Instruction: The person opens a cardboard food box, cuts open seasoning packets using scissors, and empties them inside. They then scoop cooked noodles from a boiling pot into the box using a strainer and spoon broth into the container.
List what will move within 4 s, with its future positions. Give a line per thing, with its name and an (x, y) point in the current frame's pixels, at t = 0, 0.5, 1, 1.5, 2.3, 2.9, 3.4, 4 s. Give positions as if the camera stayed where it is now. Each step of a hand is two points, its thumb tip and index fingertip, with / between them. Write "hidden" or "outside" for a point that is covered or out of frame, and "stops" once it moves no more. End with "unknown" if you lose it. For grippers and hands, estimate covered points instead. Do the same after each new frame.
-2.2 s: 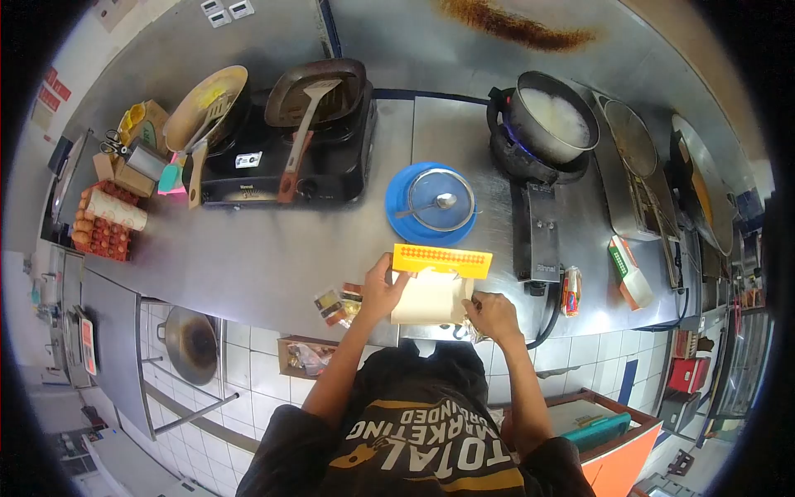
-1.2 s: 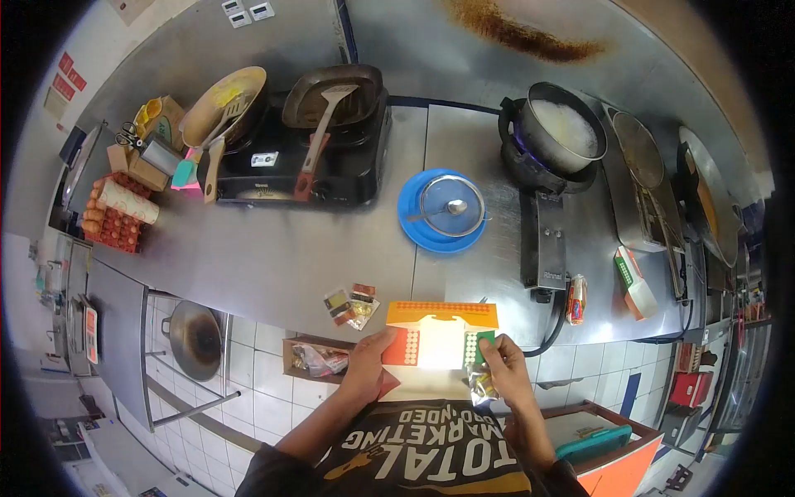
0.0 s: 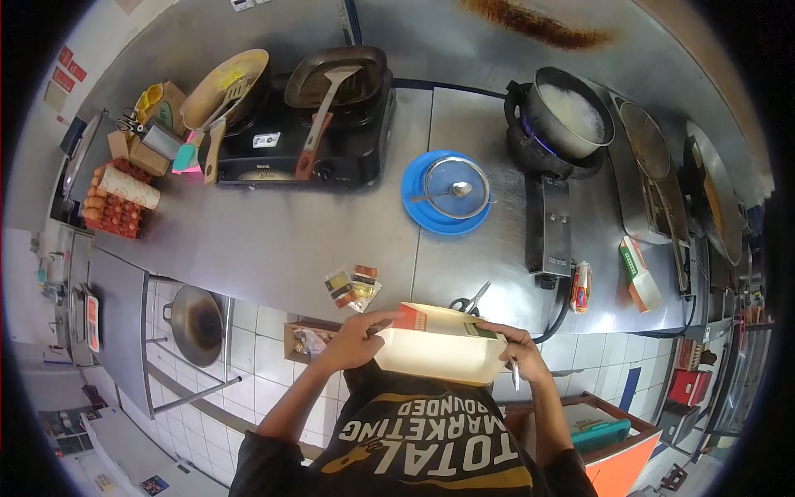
cardboard food box: (441, 345) (442, 275) stops
black-handled scissors: (470, 302) hidden hidden hidden (515, 322) (534, 342) (562, 350) (467, 286)
silver foil seasoning packet: (514, 372) (477, 302) (477, 312) (454, 338) (547, 345) (569, 343) (548, 329) (488, 288)
left hand: (378, 338)/(400, 310) (400, 275)/(402, 244) (422, 291)/(414, 263) (449, 333)/(443, 333) (491, 343)/(492, 322) (499, 334)/(495, 332) (511, 333)/(500, 331) (443, 290)/(424, 293)
right hand: (505, 357)/(483, 329) (483, 273)/(484, 249) (484, 275)/(490, 270) (465, 339)/(466, 332) (556, 347)/(560, 348) (578, 348)/(581, 347) (557, 325)/(553, 320) (490, 287)/(488, 280)

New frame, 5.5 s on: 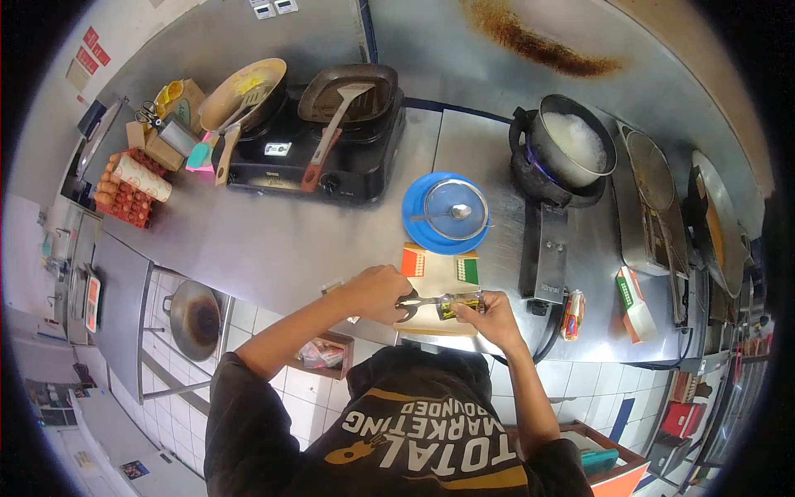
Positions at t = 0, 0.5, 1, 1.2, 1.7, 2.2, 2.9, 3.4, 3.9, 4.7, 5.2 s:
black-handled scissors: (417, 303) (421, 303) (420, 304) (421, 304) (359, 255) stops
silver foil seasoning packet: (458, 306) (453, 310) (448, 309) (447, 312) (444, 299) (429, 304) (428, 305) (472, 290) (448, 315) (442, 315) (440, 312)
left hand: (401, 311)/(391, 302) (404, 311)/(396, 302) (403, 312)/(398, 302) (403, 313)/(398, 302) (353, 265)/(344, 253) (436, 313)/(435, 309) (435, 319)/(436, 314) (423, 324)/(431, 311) (429, 315)/(427, 312) (423, 319)/(424, 314) (423, 320)/(422, 317)
right hand: (455, 306)/(455, 305) (450, 309)/(450, 307) (447, 311)/(448, 309) (446, 312)/(449, 313) (447, 303)/(449, 298) (440, 305)/(439, 304) (440, 306)/(436, 305) (470, 296)/(465, 292) (442, 327)/(449, 312) (452, 325)/(450, 316) (450, 322)/(447, 316)

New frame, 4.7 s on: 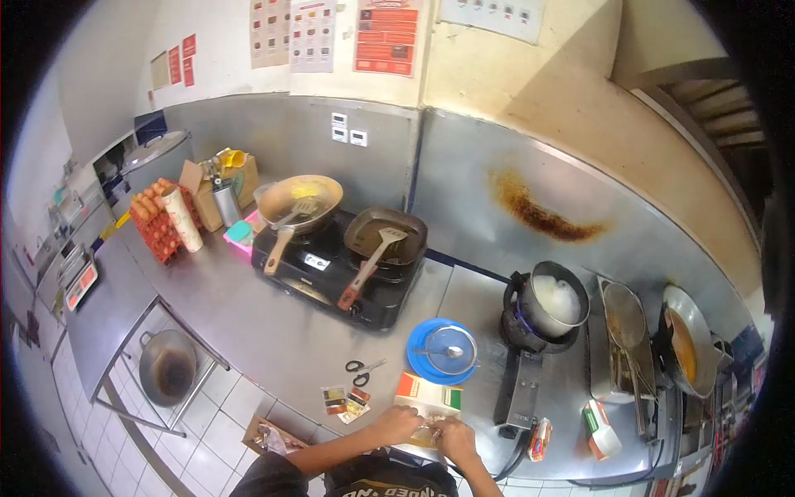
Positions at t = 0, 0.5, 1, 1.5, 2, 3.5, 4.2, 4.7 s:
silver foil seasoning packet: (429, 426) (427, 425) (431, 426) (441, 422) (338, 443) hidden hidden hidden
orange and dark sauce sachet: (334, 399) (334, 399) (334, 399) (334, 399) (334, 399) (335, 395) (350, 422) (439, 412)
left hand: (413, 427)/(414, 423) (413, 429)/(411, 427) (417, 425)/(418, 423) (423, 424)/(419, 423) (332, 441)/(338, 441) (270, 450)/(269, 453) (334, 407)/(334, 408) (355, 377)/(348, 369)
right hand: (436, 435)/(435, 428) (435, 433)/(432, 428) (438, 431)/(436, 426) (447, 421)/(445, 417) (345, 440)/(350, 431) (324, 402)/(322, 392) (348, 411)/(350, 400) (435, 412)/(442, 400)

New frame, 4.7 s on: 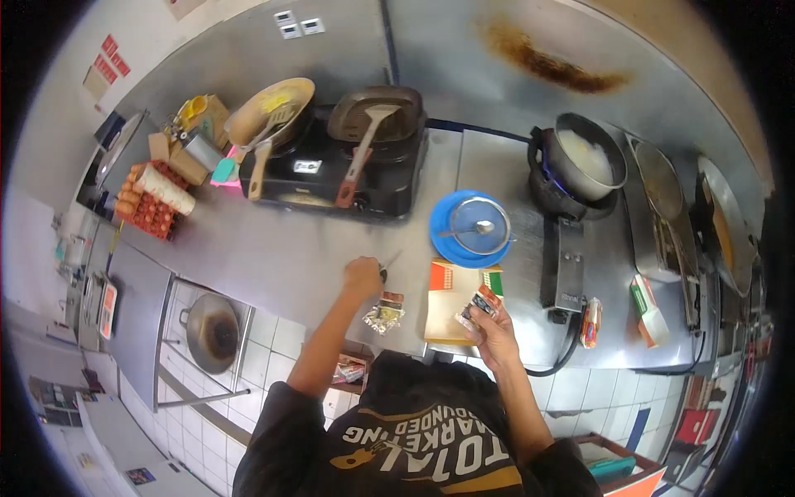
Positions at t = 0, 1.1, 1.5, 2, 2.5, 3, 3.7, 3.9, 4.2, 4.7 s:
black-handled scissors: (384, 267) (455, 335) (454, 336) (455, 335) (457, 333) stops
left hand: (380, 281)/(371, 273) (460, 350)/(440, 346) (459, 350)/(444, 347) (458, 349)/(441, 350) (465, 347)/(442, 349) (463, 347)/(442, 348) (461, 345)/(445, 348) stops
right hand: (475, 309)/(480, 293) (485, 314)/(492, 293) (482, 315)/(492, 292) (479, 316)/(488, 296) (474, 320)/(482, 299) (478, 315)/(477, 303) stops

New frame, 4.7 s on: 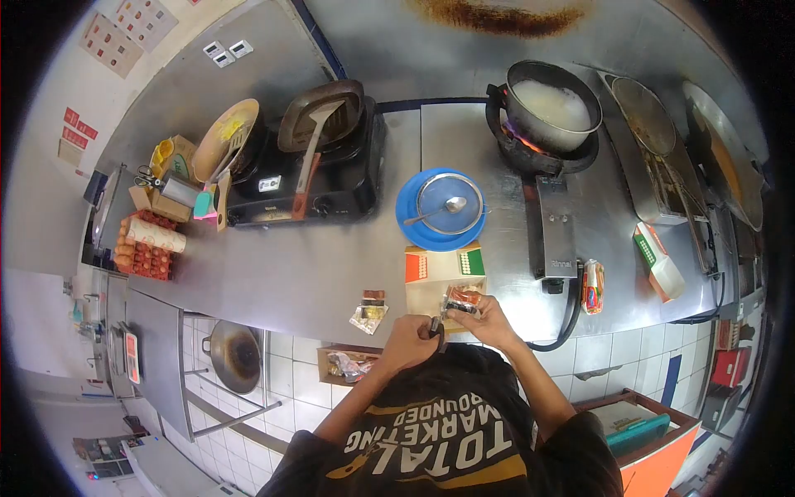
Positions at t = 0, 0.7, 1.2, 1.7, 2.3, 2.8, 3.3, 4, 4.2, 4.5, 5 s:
black-handled scissors: (439, 321) (438, 316) (437, 319) (435, 328) (442, 325) (445, 327) (443, 331) (407, 350) (352, 357) (290, 396) (279, 443)
orange and dark sauce sachet: (462, 301) (464, 297) (460, 302) (448, 303) (447, 302) (454, 306) (457, 304) (452, 299) (436, 302) (332, 370) (304, 387)
left hand: (441, 335)/(427, 339) (440, 333)/(427, 338) (441, 334)/(426, 341) (438, 343)/(420, 349) (445, 337)/(434, 342) (448, 340)/(441, 344) (444, 344)/(435, 349) (410, 357)/(398, 362) (362, 355)/(355, 367) (289, 387)/(301, 397) (278, 437)/(292, 443)
right hand: (450, 314)/(447, 298) (453, 304)/(450, 300) (449, 313)/(448, 311) (461, 314)/(453, 303) (465, 308)/(455, 293) (468, 307)/(467, 301) (463, 313)/(473, 309) (461, 308)/(467, 296) (444, 314)/(445, 302) (340, 373)/(339, 366) (311, 392)/(305, 377)

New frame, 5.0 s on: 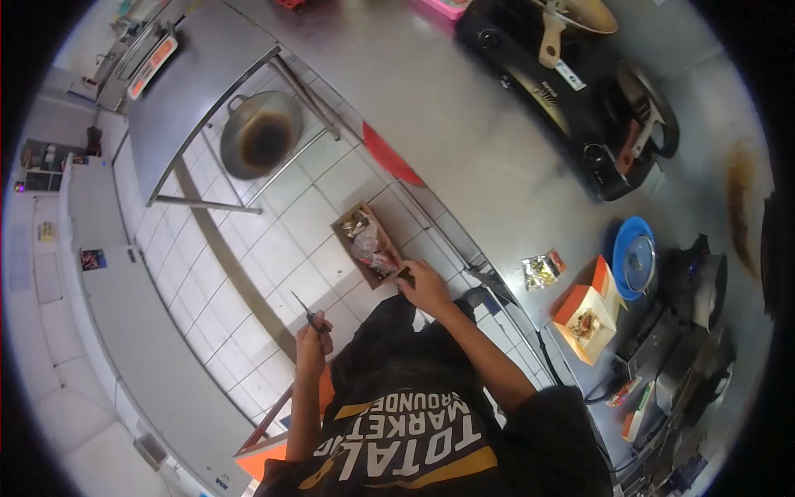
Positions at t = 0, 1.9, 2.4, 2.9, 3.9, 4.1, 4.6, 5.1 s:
black-handled scissors: (312, 317) hidden (559, 274) (573, 265) (647, 346) (633, 336) (621, 339) (616, 338)
silver foil seasoning packet: (539, 271) hidden (553, 280) (586, 305) (631, 343) (630, 346) (619, 346) (618, 345)

